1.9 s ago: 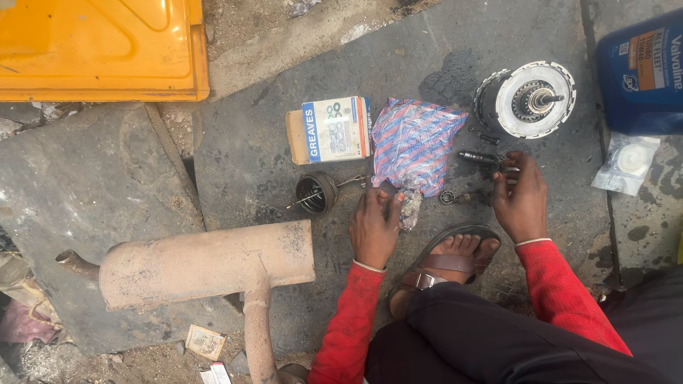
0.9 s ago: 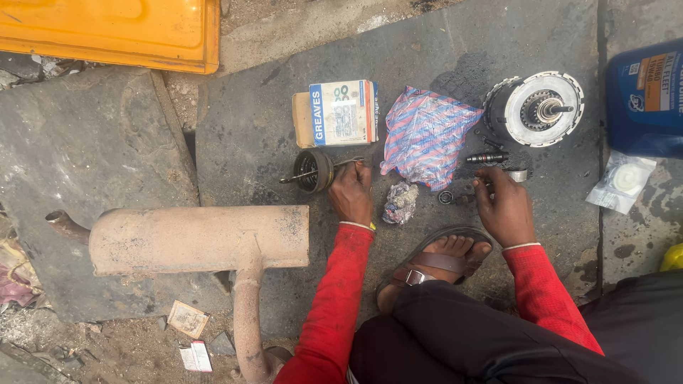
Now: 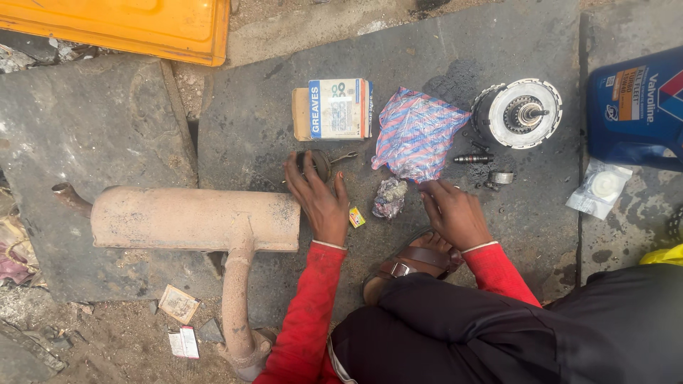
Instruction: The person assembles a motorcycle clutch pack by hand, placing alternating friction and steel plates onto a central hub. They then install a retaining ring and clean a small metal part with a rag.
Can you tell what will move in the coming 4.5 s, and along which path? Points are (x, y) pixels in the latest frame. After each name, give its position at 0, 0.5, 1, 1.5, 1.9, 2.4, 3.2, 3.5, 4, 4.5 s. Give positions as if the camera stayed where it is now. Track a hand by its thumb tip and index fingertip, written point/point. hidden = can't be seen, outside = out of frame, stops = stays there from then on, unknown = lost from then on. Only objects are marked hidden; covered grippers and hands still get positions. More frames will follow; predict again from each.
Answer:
dark piston with connecting rod: (315, 165) (319, 157) (440, 210) (435, 210) (430, 209) (447, 180) (432, 114) (442, 93) stops
small crumpled dirty rag: (390, 197) (390, 197) (390, 197) (390, 197) (390, 197) (390, 197) (390, 197) (390, 197) (388, 212) (387, 187)
metal ring band clamp: hidden hidden hidden hidden hidden (325, 130) (364, 176) (364, 176) (364, 176) hidden
left hand: (343, 174)/(319, 155) (342, 172)/(302, 138) (429, 215)/(424, 194) (421, 205)/(421, 193) (415, 188)/(414, 185) (336, 144)/(335, 148) (428, 121)/(438, 114) (402, 114)/(397, 96) (343, 184)/(332, 172) (372, 196)/(374, 176)
right hand: (427, 194)/(427, 187) (445, 181)/(449, 166) (407, 237)/(440, 191) (409, 225)/(427, 209) (410, 221)/(432, 208) (424, 198)/(447, 166) (438, 175)/(455, 152) (431, 202)/(435, 185) (396, 214)/(394, 202) (394, 216)/(388, 191)

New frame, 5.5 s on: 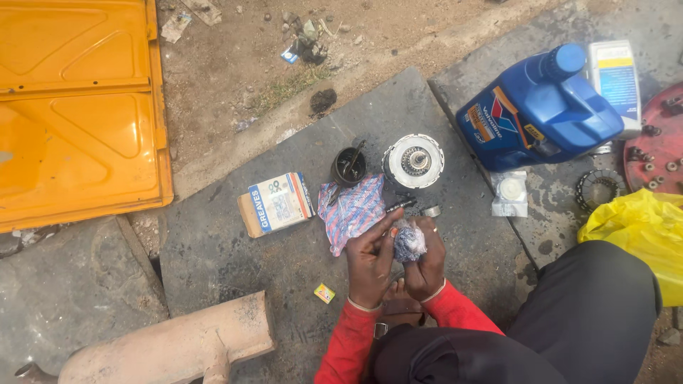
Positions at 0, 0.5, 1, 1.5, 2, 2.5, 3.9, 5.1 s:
small crumpled dirty rag: (409, 242) (470, 208) (542, 198) (431, 217) (561, 242) (589, 372) (494, 238) outside
metal ring band clamp: hidden (384, 236) (395, 244) (398, 237) (401, 230) stops
yellow plastic bag: (640, 229) (640, 229) (640, 229) (640, 229) (640, 229) (640, 229) outside outside
left hand: (394, 226)/(393, 208) (358, 205)/(369, 193) (385, 207)/(394, 212) (396, 218)/(405, 207) (501, 238)/(502, 229) outside/(535, 336) (479, 226)/(468, 242) outside
right hand: (406, 245)/(401, 227) (464, 211)/(449, 209) (540, 204)/(544, 191) (441, 226)/(450, 211) (519, 264)/(524, 252) (457, 329)/(470, 319) outside (616, 200)/(628, 195)

